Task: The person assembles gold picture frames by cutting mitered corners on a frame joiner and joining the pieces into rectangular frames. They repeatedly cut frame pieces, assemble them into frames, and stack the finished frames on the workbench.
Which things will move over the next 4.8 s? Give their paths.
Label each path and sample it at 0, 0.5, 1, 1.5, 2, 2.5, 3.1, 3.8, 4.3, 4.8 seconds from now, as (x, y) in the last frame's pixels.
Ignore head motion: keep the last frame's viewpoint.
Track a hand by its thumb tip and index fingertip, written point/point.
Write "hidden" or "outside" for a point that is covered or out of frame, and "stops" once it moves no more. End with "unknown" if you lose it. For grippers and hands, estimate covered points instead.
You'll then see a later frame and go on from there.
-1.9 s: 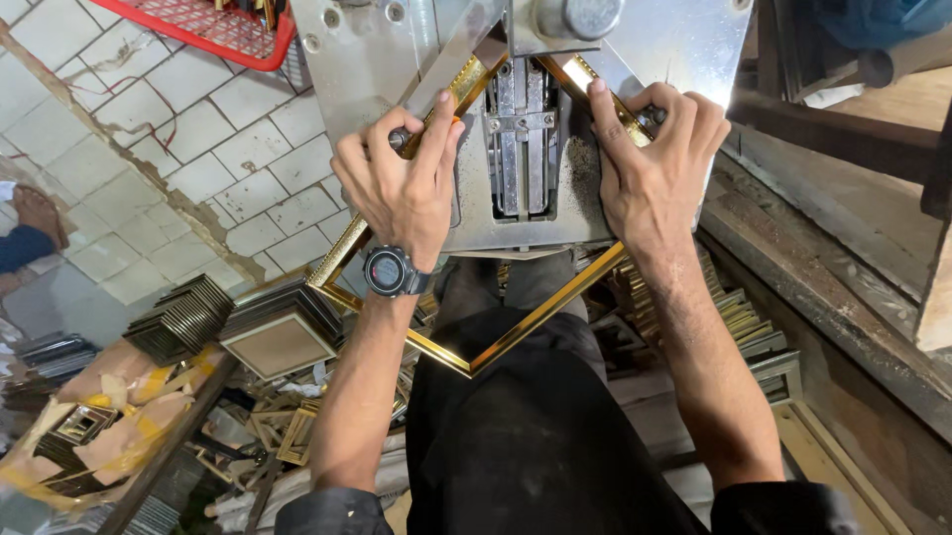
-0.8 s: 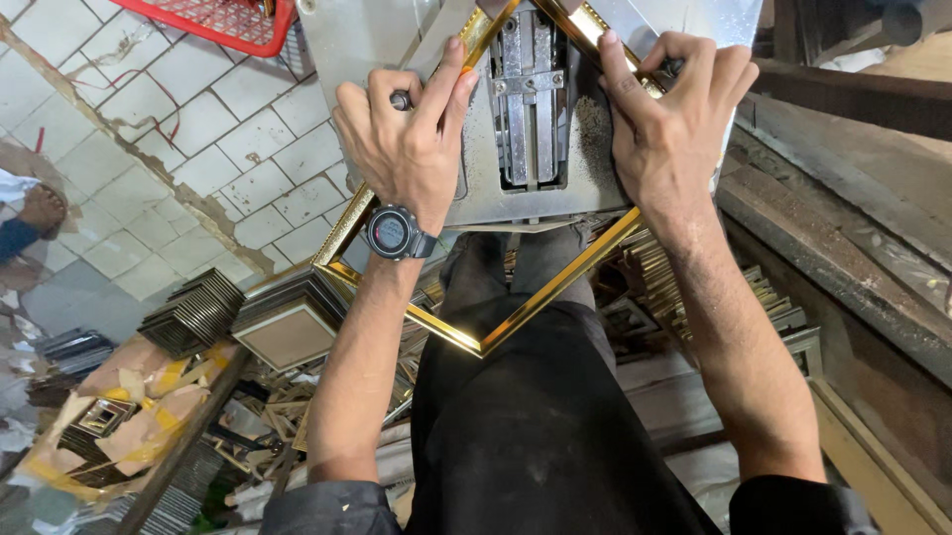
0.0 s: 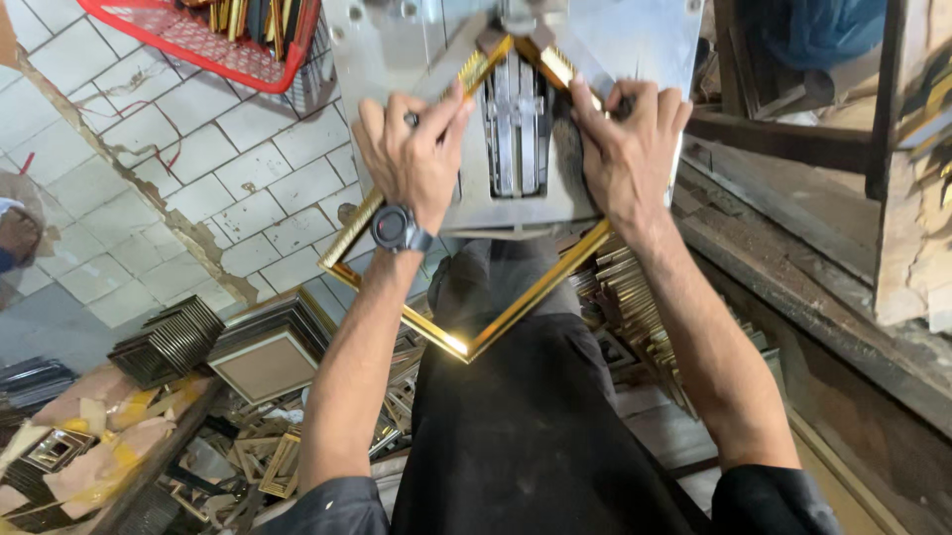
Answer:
gold rectangular picture frame with dark back: (491, 196) (491, 204) (496, 242) (474, 391) outside (430, 462) (519, 529) outside outside outside
left hand: (470, 110)/(462, 88) (471, 106)/(463, 87) (458, 150)/(424, 105) (361, 381)/(321, 375) outside (320, 491)/(270, 519) (318, 493)/(251, 510) (603, 240)/(557, 196) (565, 147)/(546, 117) (578, 119)/(558, 88)
right hand: (589, 113)/(581, 85) (601, 122)/(573, 81) (586, 134)/(598, 80) (597, 304)/(623, 278) (712, 458)/(743, 464) (735, 528)/(751, 526) (747, 528)/outside (935, 197)/outside outside outside

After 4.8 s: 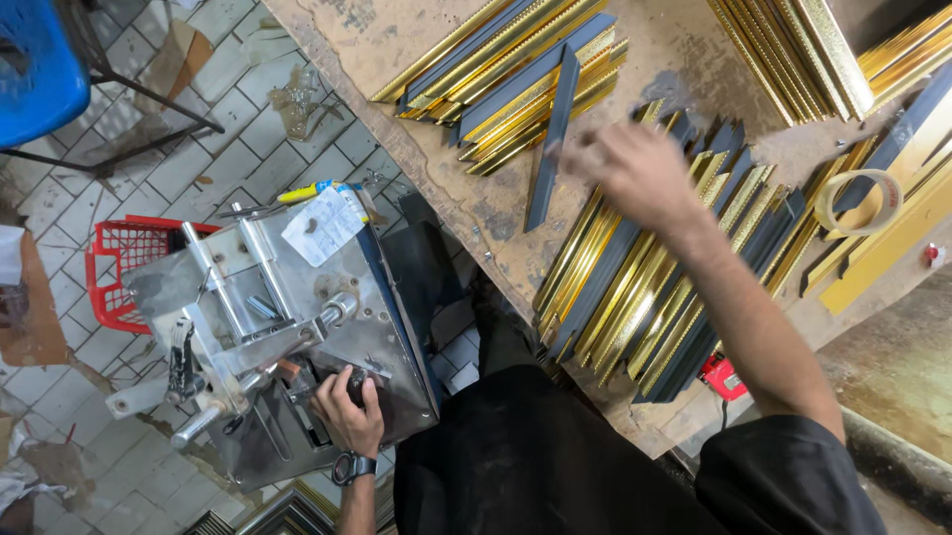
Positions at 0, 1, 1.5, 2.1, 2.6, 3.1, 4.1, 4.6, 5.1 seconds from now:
short gold moulding strip: hidden (288, 422) (292, 382) (294, 380) (292, 378) (291, 374) (294, 389) (302, 394) (306, 398)
left hand: (369, 380)/(348, 368) (296, 467)/(282, 447) (299, 402)/(284, 392) (301, 394)/(285, 383) (298, 394)/(285, 384) (299, 392)/(283, 385) (305, 394)/(293, 384) (314, 396)/(298, 384) (317, 398)/(302, 385)
right hand: (611, 154)/(587, 152) (401, 431)/(401, 411) (378, 366)/(378, 359) (373, 367)/(377, 363) (379, 362)/(381, 363) (376, 357)/(382, 356) (363, 249)/(359, 210) (269, 233)/(292, 210) (293, 242)/(278, 226)

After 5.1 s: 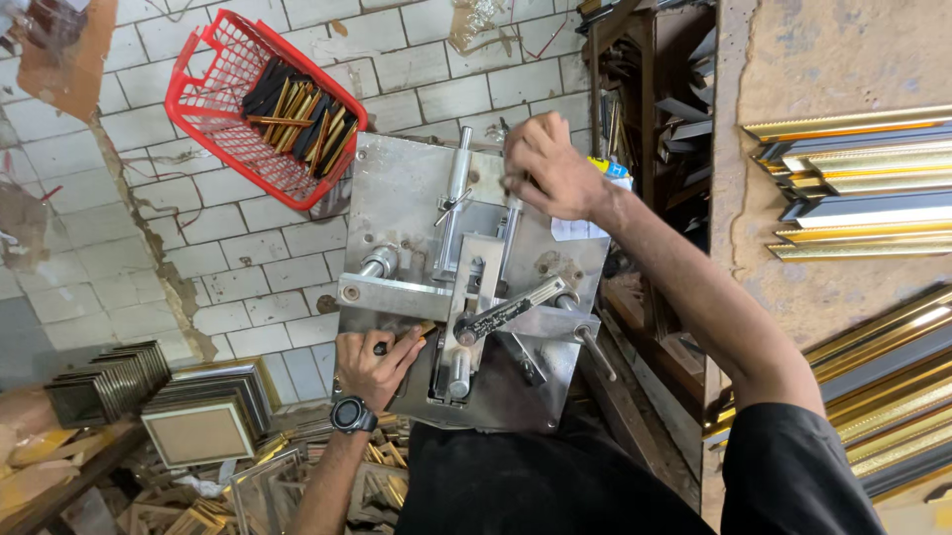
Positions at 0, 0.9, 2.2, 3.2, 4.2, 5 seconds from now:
short gold moulding strip: (412, 339) (413, 335) (416, 331) (425, 305) stops
left hand: (419, 343)/(419, 325) (417, 340)/(417, 323) (419, 340)/(417, 326) (421, 320)/(418, 304) (418, 319)/(416, 304) (418, 325)/(413, 314)
right hand: (512, 182)/(513, 156) (521, 152)/(525, 142) (532, 153)/(564, 153) (531, 347)/(539, 344) (518, 340)/(535, 338) (522, 361)/(538, 362)

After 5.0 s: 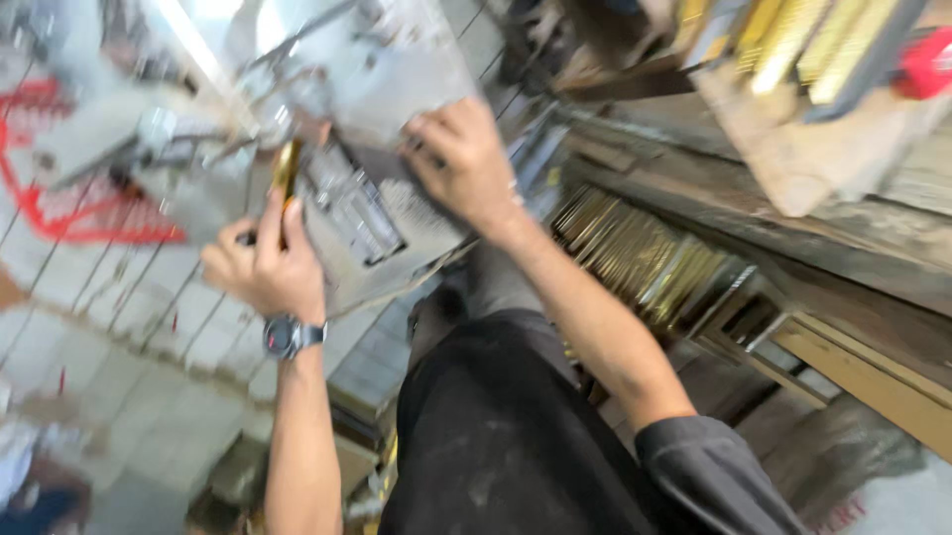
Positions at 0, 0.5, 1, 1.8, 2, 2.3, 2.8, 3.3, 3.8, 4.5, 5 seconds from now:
short gold moulding strip: (281, 186) (291, 177) (269, 191) (253, 176) (252, 173) (247, 169) (252, 177) (250, 164) (244, 161) (323, 313) outside
long gold moulding strip: hidden outside outside (427, 162) (423, 160) (422, 157) (415, 160) (421, 156) (418, 150) (443, 284) outside
left hand: (296, 206)/(276, 195) (301, 202)/(286, 189) (293, 202)/(273, 187) (277, 196)/(249, 178) (275, 195)/(250, 179) (273, 191)/(250, 174) (277, 194)/(252, 179) (270, 194)/(249, 175) (271, 185)/(251, 165) (324, 329)/(308, 312) (604, 107)/(601, 63)
right hand: (408, 149)/(413, 127) outside (775, 58)/(764, 49) (397, 153)/(381, 134) (388, 145)/(362, 124) (391, 142)/(366, 123) (377, 146)/(355, 128) (377, 144)/(360, 122) (379, 142)/(349, 119) (533, 289)/(489, 273) (861, 46)/outside

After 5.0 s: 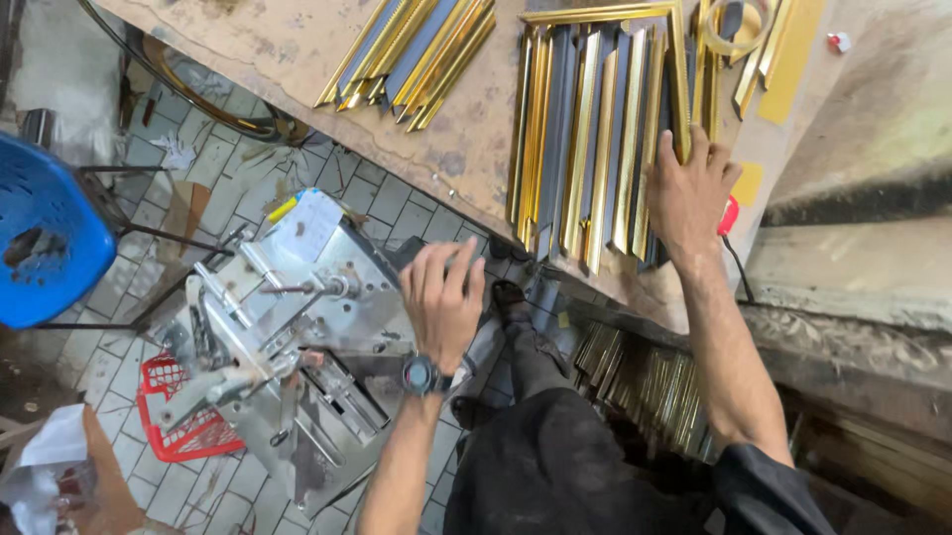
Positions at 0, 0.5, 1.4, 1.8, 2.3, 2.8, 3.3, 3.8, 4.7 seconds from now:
short gold moulding strip: (598, 15) outside outside hidden hidden hidden hidden hidden outside
long gold moulding strip: (680, 104) (735, 56) hidden hidden hidden hidden hidden hidden (714, 80)
short gold moulding strip: (454, 74) (524, 37) (296, 396) (278, 373) (285, 363) (286, 371) (284, 360) (295, 389) (367, 489)
long gold moulding strip: hidden (636, 114) (433, 337) (411, 321) (418, 316) (413, 319) (416, 312) (409, 338) (435, 388)
left hand: (477, 262)/(465, 241) (514, 95)/(516, 61) (326, 401)/(309, 390) (321, 371)/(302, 362) (325, 368)/(307, 360) (325, 373)/(310, 364) (324, 360)/(310, 351) (324, 389)/(309, 382) (413, 387)/(403, 382)
right hand: (652, 173)/(667, 134) (617, 114)/(631, 108) (419, 344)/(396, 333) (384, 317)/(367, 307) (393, 313)/(375, 304) (384, 325)/(369, 315) (389, 313)/(369, 303) (410, 356)/(388, 323) (724, 118)/(727, 107)

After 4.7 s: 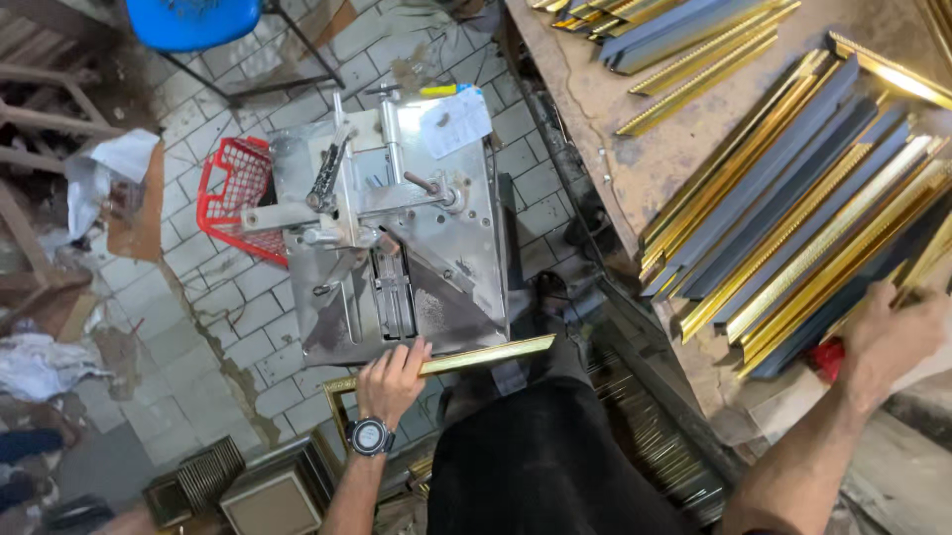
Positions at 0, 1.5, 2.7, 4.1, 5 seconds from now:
short gold moulding strip: (892, 71) (419, 263) (425, 249) (413, 237) (431, 286)
long gold moulding strip: (915, 267) (437, 372) (427, 373) (421, 365) (399, 413)
short gold moulding strip: (341, 424) (295, 424) (294, 399) (292, 393) (279, 409)
long gold moulding strip: (443, 363) (307, 298) (318, 292) (314, 283) (318, 296)
left hand: (425, 349)/(418, 339) (314, 315)/(310, 289) (352, 262)/(340, 244) (350, 262)/(343, 247) (323, 432)/(312, 420)
right hand: (885, 302)/(897, 293) (450, 280)/(438, 261) (452, 259)/(427, 237) (440, 263)/(420, 240) (439, 297)/(428, 273)

